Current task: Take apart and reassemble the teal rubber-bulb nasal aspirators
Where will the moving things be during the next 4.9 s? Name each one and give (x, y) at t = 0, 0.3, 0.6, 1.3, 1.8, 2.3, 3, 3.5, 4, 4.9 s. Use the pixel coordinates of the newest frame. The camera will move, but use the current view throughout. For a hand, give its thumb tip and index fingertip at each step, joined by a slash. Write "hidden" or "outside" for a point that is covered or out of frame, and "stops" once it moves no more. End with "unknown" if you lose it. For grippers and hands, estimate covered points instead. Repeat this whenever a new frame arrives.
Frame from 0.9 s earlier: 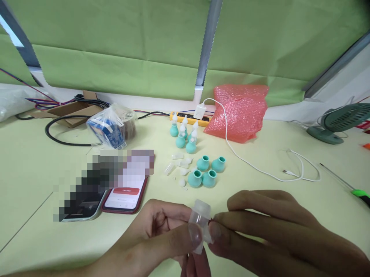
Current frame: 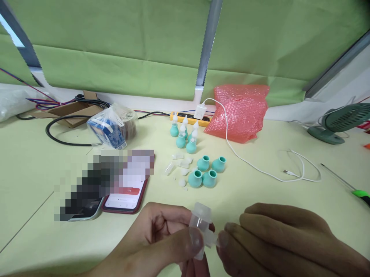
teal rubber bulb: (191, 148) (191, 148) (191, 148) (191, 148) (202, 134) (222, 258) (223, 186) (221, 191) (222, 184) (235, 186)
clear plastic nozzle: (193, 209) (191, 205) (173, 160) (176, 157) (176, 157) (176, 157) (176, 157) hidden hidden hidden
clear plastic nozzle: (193, 138) (193, 138) (193, 138) (204, 126) (213, 117) (198, 263) (205, 190) (192, 188) (192, 178) (197, 179)
right hand: (225, 237)/(219, 240) (239, 243)/(241, 240) (198, 162)/(196, 165) (197, 153)/(191, 138) (200, 135)/(204, 128) (219, 274)/(217, 276) (231, 201)/(210, 205) (209, 193)/(202, 186) (210, 185)/(214, 180) (216, 185)/(220, 180)

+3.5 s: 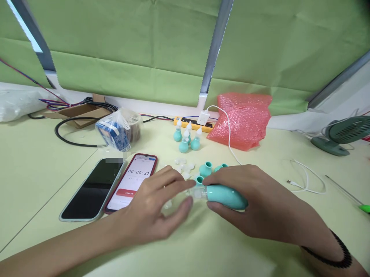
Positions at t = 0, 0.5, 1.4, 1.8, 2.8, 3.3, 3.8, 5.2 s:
teal rubber bulb: (227, 198) (228, 191) (238, 190) (236, 190) (274, 247) (270, 251) (266, 256) (277, 235)
clear plastic nozzle: (198, 193) (199, 183) (204, 183) (202, 182) (218, 223) (219, 215) (219, 218) (227, 213)
left hand: (190, 197)/(199, 186) (203, 250)/(215, 246) (239, 241)/(229, 219) (225, 229)/(225, 235) (216, 228)/(218, 216) outside/(240, 228) (207, 243)/(224, 244) (176, 172)/(176, 181)
right hand: (214, 200)/(208, 192) (215, 192)/(219, 187) (221, 192)/(226, 187) (220, 192)/(226, 186) (240, 230)/(231, 225) unknown

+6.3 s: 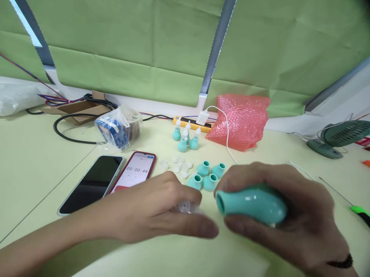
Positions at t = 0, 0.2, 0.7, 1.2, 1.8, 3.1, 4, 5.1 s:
teal rubber bulb: (244, 162) (242, 149) (214, 159) stops
teal rubber bulb: (194, 144) (194, 144) (194, 144) (194, 144) (221, 171) (226, 214) (213, 228) (258, 219)
clear plastic nozzle: (186, 207) (167, 204) hidden hidden (174, 197) stops
clear plastic nozzle: (197, 134) (197, 134) (197, 134) (197, 134) (190, 153) (206, 178) (209, 179) (227, 178)
left hand: (204, 219)/(176, 229) (161, 213)/(160, 206) (151, 221)/(165, 215) (177, 202)/(178, 188) (183, 157)/(179, 145) (210, 202)/(207, 205) (192, 189)/(204, 189) (176, 167)/(177, 174)

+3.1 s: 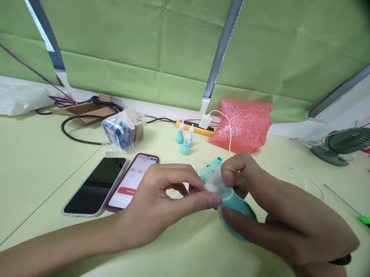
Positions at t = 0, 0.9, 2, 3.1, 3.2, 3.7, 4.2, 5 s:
teal rubber bulb: (237, 214) (227, 225) (269, 219) (242, 209) (239, 207) (219, 225) (238, 215) (215, 148)
clear plastic nozzle: (215, 180) (219, 180) (235, 181) (211, 192) (210, 191) (201, 195) (189, 200) hidden
left hand: (219, 204)/(216, 207) (202, 191)/(213, 191) (181, 169)/(181, 176) (180, 185)/(177, 180) (188, 173)/(183, 168) (212, 210)/(190, 223) (202, 168)/(184, 206) (172, 210)/(184, 208)
right hand: (226, 209)/(225, 192) (228, 205)/(224, 205) (257, 215)/(261, 210) (237, 208)/(235, 207) (232, 207)/(230, 204) (205, 221)/(216, 228) (224, 224)/(217, 213) (213, 143)/(214, 142)

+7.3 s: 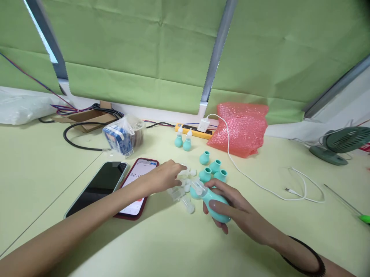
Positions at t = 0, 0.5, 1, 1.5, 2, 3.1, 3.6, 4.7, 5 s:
teal rubber bulb: (217, 206) (244, 235) (233, 225) (223, 221) (223, 208) (193, 157) stops
teal rubber bulb: (187, 145) (187, 145) (187, 145) (187, 145) (187, 145) (187, 145) (187, 145) (219, 201) (214, 196)
clear plastic nozzle: (199, 189) (217, 212) (210, 205) (197, 204) (198, 199) hidden hidden hidden hidden
clear plastic nozzle: (189, 135) (189, 135) (189, 135) (189, 135) (189, 135) (189, 135) (189, 135) (203, 184) (199, 177)
left hand: (181, 177)/(188, 169) (205, 212)/(214, 217) (193, 204)/(201, 215) unknown
right hand: (209, 202)/(205, 198) (226, 218)/(219, 217) (218, 210)/(222, 218) (209, 210)/(210, 209) (207, 215)/(207, 205) (191, 154)/(190, 150) (182, 142)/(181, 138) (208, 204)/(204, 180) (202, 182)/(206, 175)

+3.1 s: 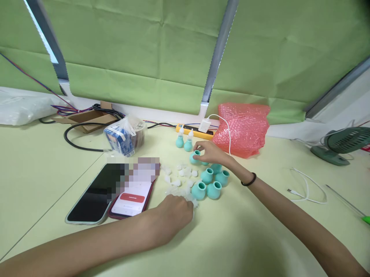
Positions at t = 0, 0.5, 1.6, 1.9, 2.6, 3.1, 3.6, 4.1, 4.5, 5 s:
teal rubber bulb: (188, 145) (188, 145) (224, 204) (219, 199) (223, 212) (221, 202) (217, 183) (208, 208) (234, 211) (222, 158)
clear plastic nozzle: (190, 135) (190, 135) (208, 186) (202, 179) (212, 181) (211, 175) (204, 168) (192, 203) (188, 198) (195, 217)
left hand: (169, 220)/(180, 221) (185, 223)/(179, 219) (196, 171)/(187, 187) (190, 182)/(192, 181) (201, 187)/(209, 185) (199, 186)/(197, 191) (184, 175)/(185, 182) (202, 184)/(183, 203) (205, 184)/(181, 205) (190, 223)/(185, 221)
right hand: (193, 155)/(192, 150) (184, 143)/(183, 139) (213, 207)/(210, 183) (207, 185)/(211, 177) (218, 187)/(222, 188) (219, 177)/(223, 178) (205, 181)/(203, 172) (192, 217)/(196, 216) (218, 219)/(208, 209) (221, 153)/(219, 151)

